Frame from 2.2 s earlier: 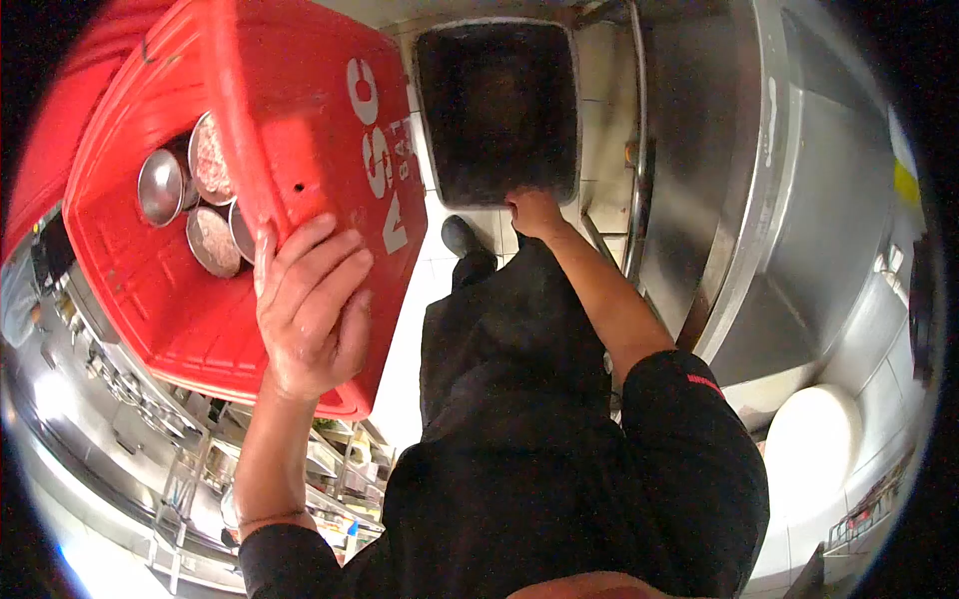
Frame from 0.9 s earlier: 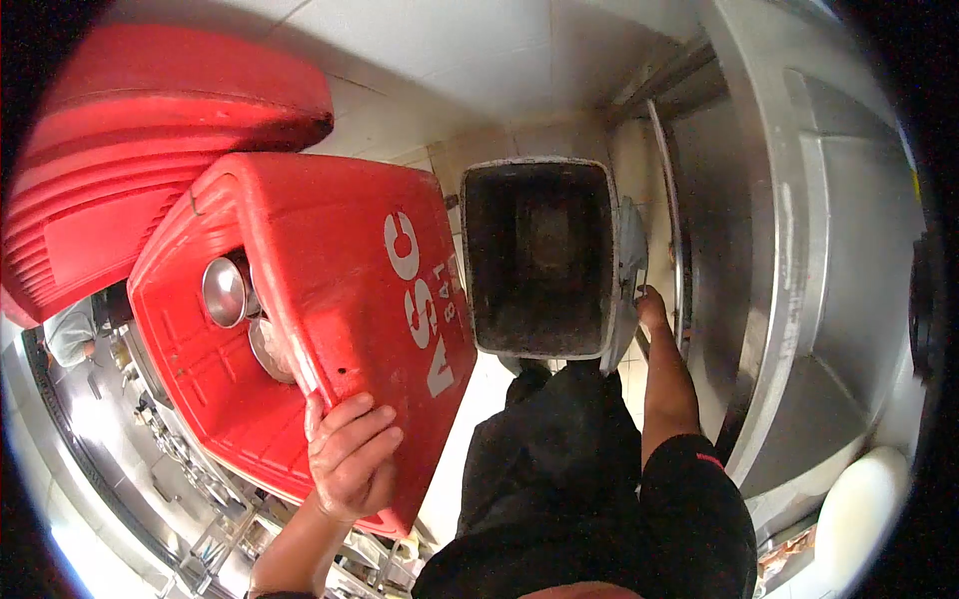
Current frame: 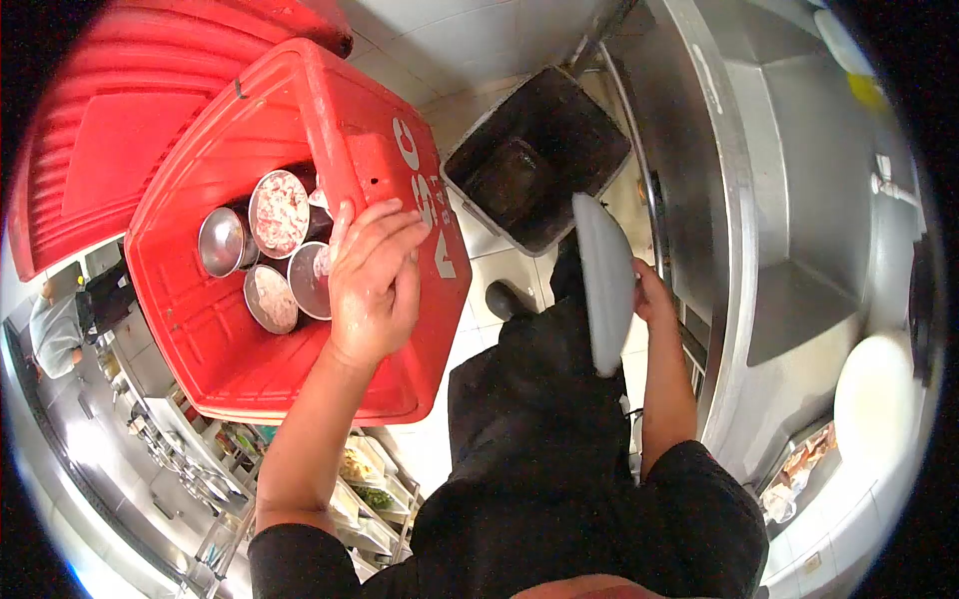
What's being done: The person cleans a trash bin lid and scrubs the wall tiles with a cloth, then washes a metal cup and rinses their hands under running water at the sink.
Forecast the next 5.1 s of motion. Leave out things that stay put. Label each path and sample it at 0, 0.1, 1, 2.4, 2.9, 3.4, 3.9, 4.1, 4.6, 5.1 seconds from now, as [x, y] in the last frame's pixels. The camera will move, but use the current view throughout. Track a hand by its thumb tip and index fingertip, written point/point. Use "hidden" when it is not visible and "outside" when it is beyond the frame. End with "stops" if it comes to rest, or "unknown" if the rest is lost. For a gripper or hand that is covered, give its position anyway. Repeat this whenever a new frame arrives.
gray plastic bin lid: [604, 282] [578, 261] [547, 171] [560, 233] [560, 233] [560, 233] [560, 233] [560, 233] [548, 249] [544, 253]
blue-green scrubbing cloth: hidden hidden hidden hidden hidden hidden hidden hidden [627, 277] [556, 321]
left hand: [404, 254]/[422, 230] [404, 258]/[422, 234] [406, 249]/[427, 226] [410, 257]/[431, 200] [418, 229]/[419, 156] [406, 221]/[406, 153] [426, 197]/[430, 135] [428, 212]/[435, 148] [522, 352]/[516, 331] [517, 342]/[508, 325]
right hand: [632, 255]/[621, 255] [617, 254]/[605, 257] [537, 158]/[550, 162] [870, 143]/[871, 137] unknown

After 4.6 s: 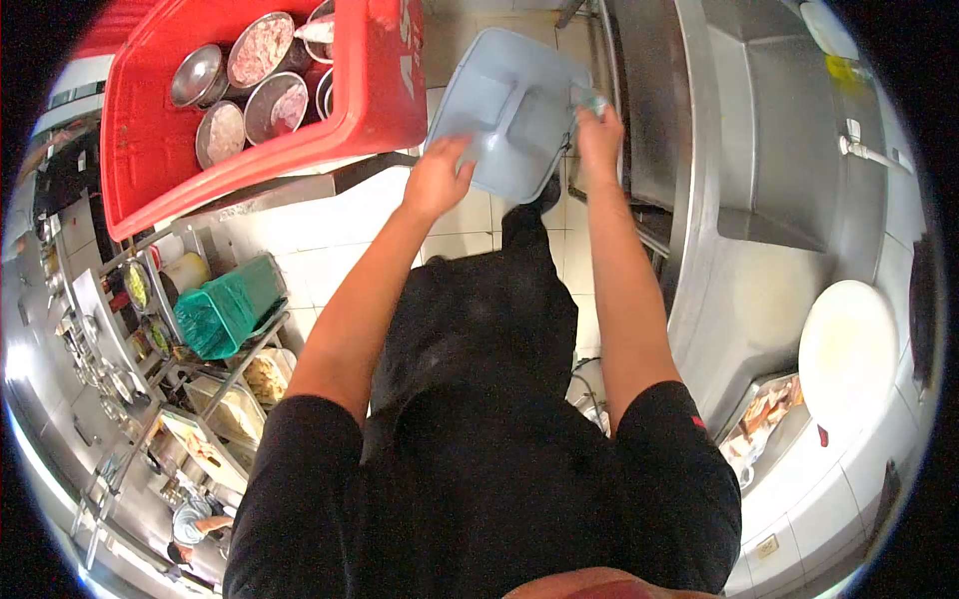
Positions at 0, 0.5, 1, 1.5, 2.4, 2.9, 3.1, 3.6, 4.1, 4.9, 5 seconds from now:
gray plastic bin lid: [509, 114] [503, 132] [503, 148] [493, 154] [501, 152] stops
blue-green scrubbing cloth: [589, 102] [509, 166] [541, 151] [526, 122] [542, 112] [550, 106] [562, 104] [487, 89] [453, 97] [577, 109] [583, 141]
left hand: [469, 163]/[466, 140] [463, 186]/[456, 163] [502, 168]/[498, 144] stops
right hand: [580, 111]/[587, 98] [492, 182]/[506, 162] [523, 169]/[536, 149] [509, 131]/[517, 111] [540, 122]/[537, 107] [554, 118]/[548, 107] [559, 118]/[555, 106] [479, 112]/[472, 94] [461, 113]/[451, 105] [579, 107]/[581, 103] [587, 137]/[589, 135]

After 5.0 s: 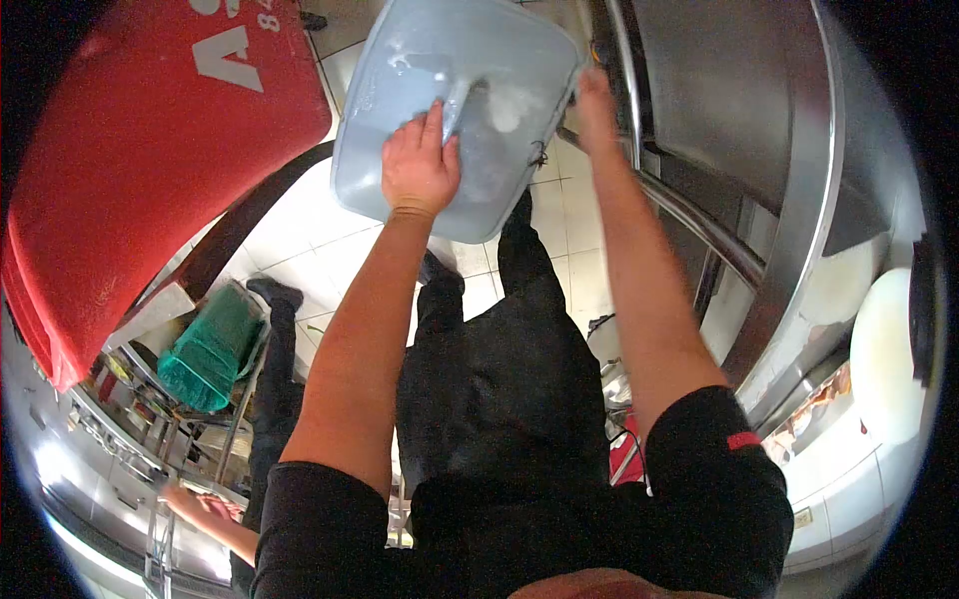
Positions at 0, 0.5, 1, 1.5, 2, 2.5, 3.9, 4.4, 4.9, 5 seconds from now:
gray plastic bin lid: [457, 108] [460, 103] [448, 98] [446, 110] [461, 136] [473, 169] [457, 166] [456, 144] stops
blue-green scrubbing cloth: [581, 75] [550, 25] [483, 77] [473, 62] [485, 110] [462, 136] [526, 173] [562, 55] [454, 27] [394, 42]
left hand: [453, 140]/[437, 103] [454, 140]/[436, 103] [446, 129]/[430, 98] [497, 154]/[466, 123] [462, 176]/[444, 141] [434, 162]/[440, 134] [446, 210]/[422, 196] [459, 192]/[437, 179] stops
right hand: [584, 65]/[583, 61] [545, 24]/[554, 9] [466, 121]/[460, 95] [477, 81]/[466, 63] [474, 135]/[475, 110] [478, 154]/[463, 136] [512, 199]/[519, 171] [543, 75]/[554, 51] [454, 54]/[448, 34] [393, 81]/[376, 66]

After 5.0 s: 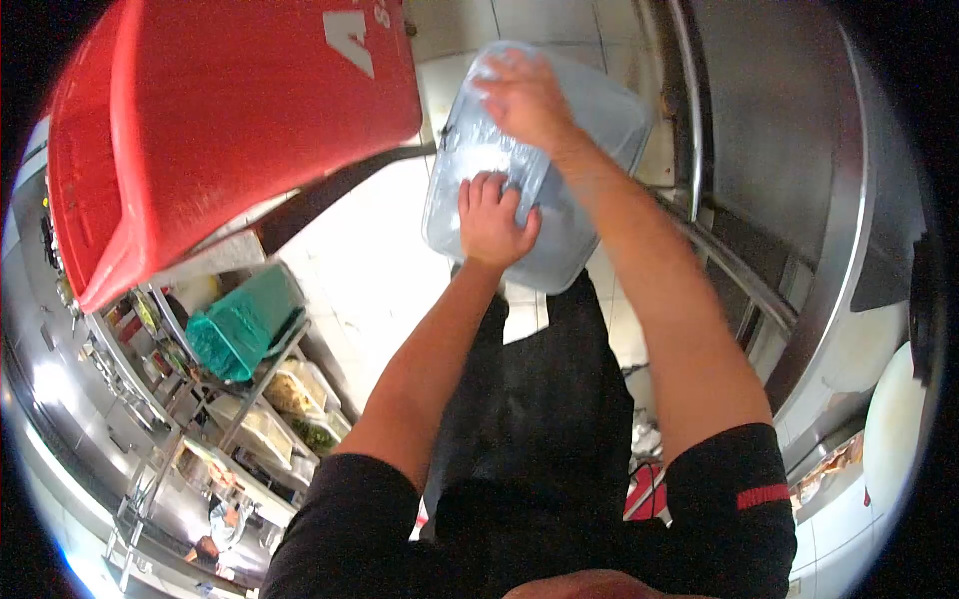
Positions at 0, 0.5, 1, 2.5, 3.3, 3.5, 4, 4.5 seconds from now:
dark gray trash bin: hidden hidden hidden hidden [414, 286] [385, 291] [378, 355] hidden
gray plastic bin lid: [535, 165] [530, 161] [535, 172] [432, 293] [347, 316] [319, 325] [293, 422] [223, 590]
blue-green scrubbing cloth: [496, 64] [554, 47] [558, 199] [551, 250] [421, 320] [437, 329] [830, 363] hidden
left hand: [531, 215]/[514, 197] [533, 214]/[518, 192] [534, 216]/[517, 196] [442, 303]/[429, 294] [347, 339]/[340, 337] [330, 351]/[312, 345] [355, 430]/[337, 411] unknown
right hand: [490, 100]/[476, 83] [552, 53]/[556, 45] [560, 218]/[571, 187] [539, 262]/[551, 244] [421, 334]/[424, 314] [436, 345]/[432, 323] [833, 401]/[835, 314] unknown

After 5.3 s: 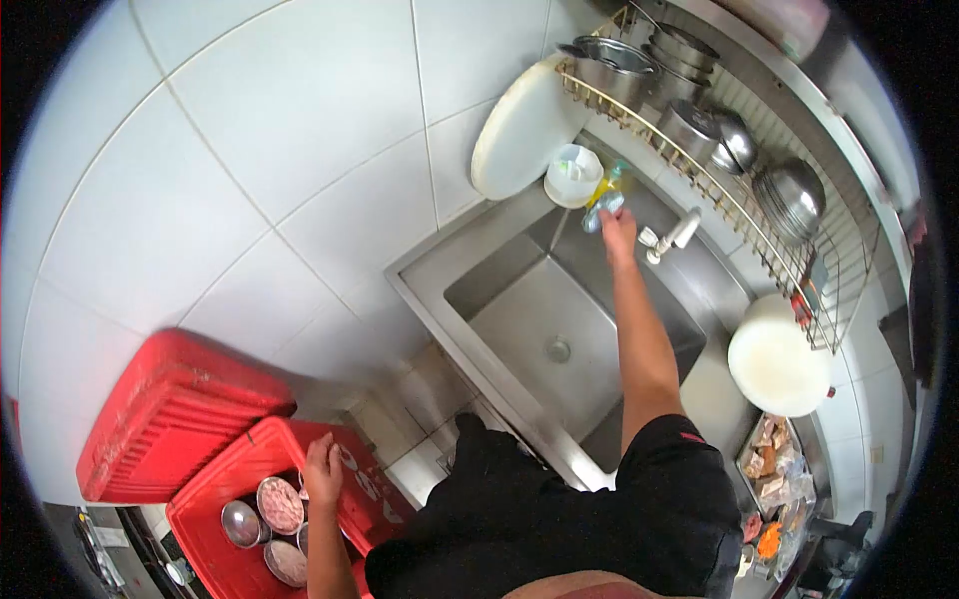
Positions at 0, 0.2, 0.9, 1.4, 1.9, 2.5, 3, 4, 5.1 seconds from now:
blue-green scrubbing cloth: [602, 211] [588, 155] [576, 173] [547, 183] [344, 271] [390, 305] [354, 347] [334, 353] [306, 314]
right hand: [604, 209]/[609, 214] [587, 158]/[598, 159] [589, 183]/[590, 182] [546, 188]/[549, 185] [333, 277]/[340, 262] [377, 307]/[388, 300] [350, 347]/[354, 341] [332, 356]/[336, 352] [309, 318]/[316, 319]

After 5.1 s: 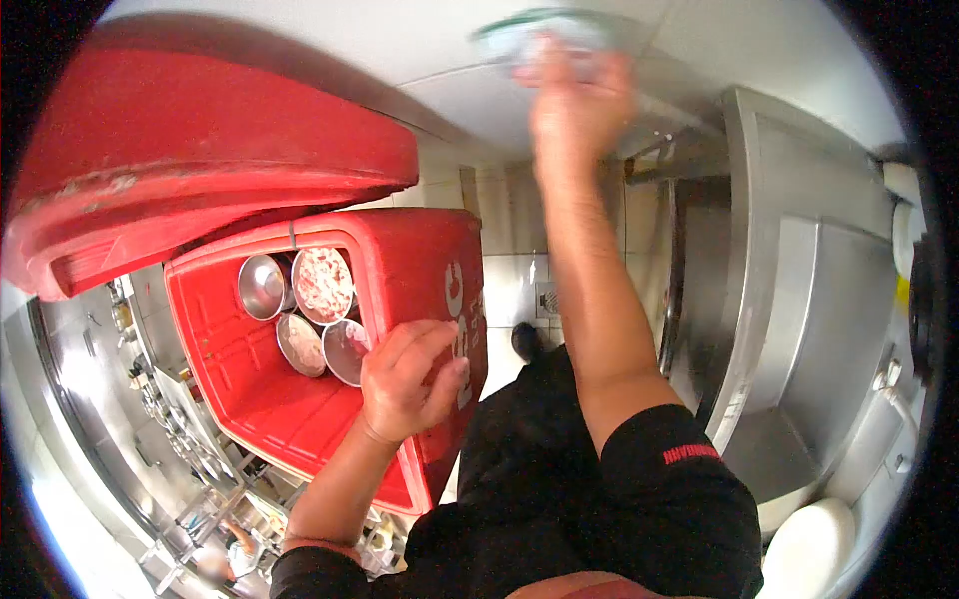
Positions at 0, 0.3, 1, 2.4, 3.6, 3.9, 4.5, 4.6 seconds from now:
blue-green scrubbing cloth: [547, 36] [542, 137] [622, 123] [521, 150] [424, 150] [406, 148] [583, 114] [600, 71]
left hand: [454, 359]/[449, 329] [454, 357]/[451, 331] [450, 365]/[441, 337] [397, 397]/[378, 400] [431, 403]/[422, 380] [435, 394]/[429, 367] [448, 353]/[454, 332] [450, 352]/[453, 332]
right hand: [548, 47]/[565, 59] [530, 129]/[537, 128] [602, 129]/[603, 123] [525, 140]/[526, 138] [416, 159]/[414, 151] [410, 160]/[397, 149] [576, 108]/[588, 104] [589, 76]/[608, 71]

